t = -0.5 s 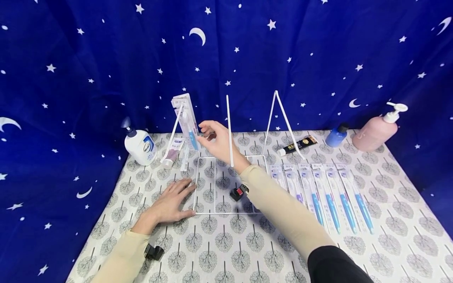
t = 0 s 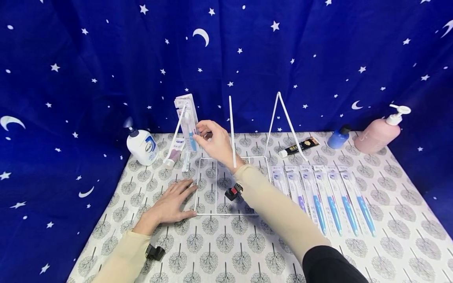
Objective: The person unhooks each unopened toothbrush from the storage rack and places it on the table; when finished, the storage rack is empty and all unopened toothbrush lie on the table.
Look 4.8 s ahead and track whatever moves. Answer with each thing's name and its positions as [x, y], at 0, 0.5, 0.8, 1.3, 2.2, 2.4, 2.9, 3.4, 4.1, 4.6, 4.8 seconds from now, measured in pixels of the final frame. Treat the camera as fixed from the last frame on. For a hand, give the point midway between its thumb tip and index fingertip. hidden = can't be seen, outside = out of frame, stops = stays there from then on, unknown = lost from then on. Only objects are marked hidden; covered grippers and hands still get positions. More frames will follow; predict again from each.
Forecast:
packaged blue toothbrush: [189, 126] [190, 129] [190, 135] [187, 147] [183, 172] [180, 174] [175, 183] [189, 187] [263, 175] [314, 171] [331, 168]
right hand: [203, 132] [202, 132] [202, 137] [201, 149] [196, 174] [194, 180] [191, 189] [207, 195] [276, 185] [327, 178] [343, 177]

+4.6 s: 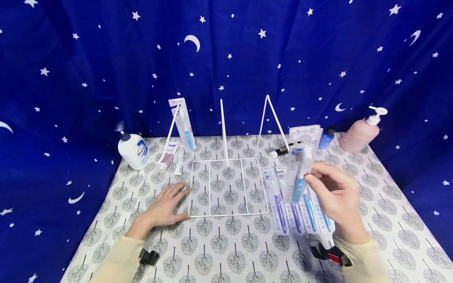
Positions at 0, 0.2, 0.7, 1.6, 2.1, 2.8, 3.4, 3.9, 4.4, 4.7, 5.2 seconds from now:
packaged blue toothbrush: [302, 166] [317, 164] [340, 163] [359, 185] [362, 196] [360, 198] stops
right hand: [314, 173] [329, 172] [356, 165] [372, 175] [371, 185] [372, 191] [373, 195] [338, 175] [303, 170] [284, 168] [250, 156]

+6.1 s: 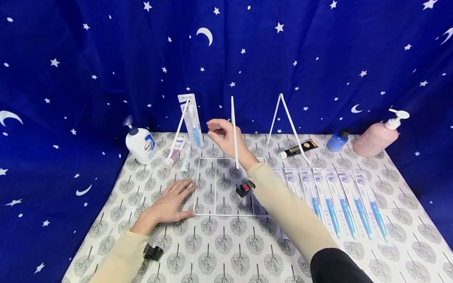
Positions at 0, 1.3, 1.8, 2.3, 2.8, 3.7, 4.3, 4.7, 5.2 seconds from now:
packaged blue toothbrush: [192, 121] [191, 127] [189, 136] [184, 151] [179, 169] [189, 187] [326, 179] [388, 173] [394, 187]
right hand: [215, 128] [203, 130] [202, 140] [199, 155] [194, 174] [209, 195] [337, 192] [403, 180] [407, 185]

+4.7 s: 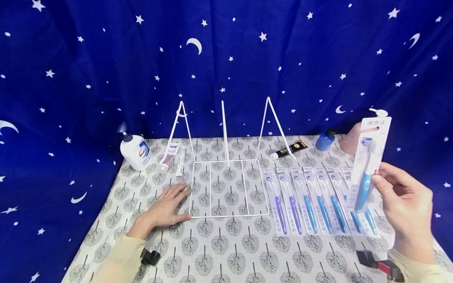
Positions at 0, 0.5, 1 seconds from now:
packaged blue toothbrush: [367, 165] [378, 180] hidden
right hand: [382, 171] [390, 177] unknown

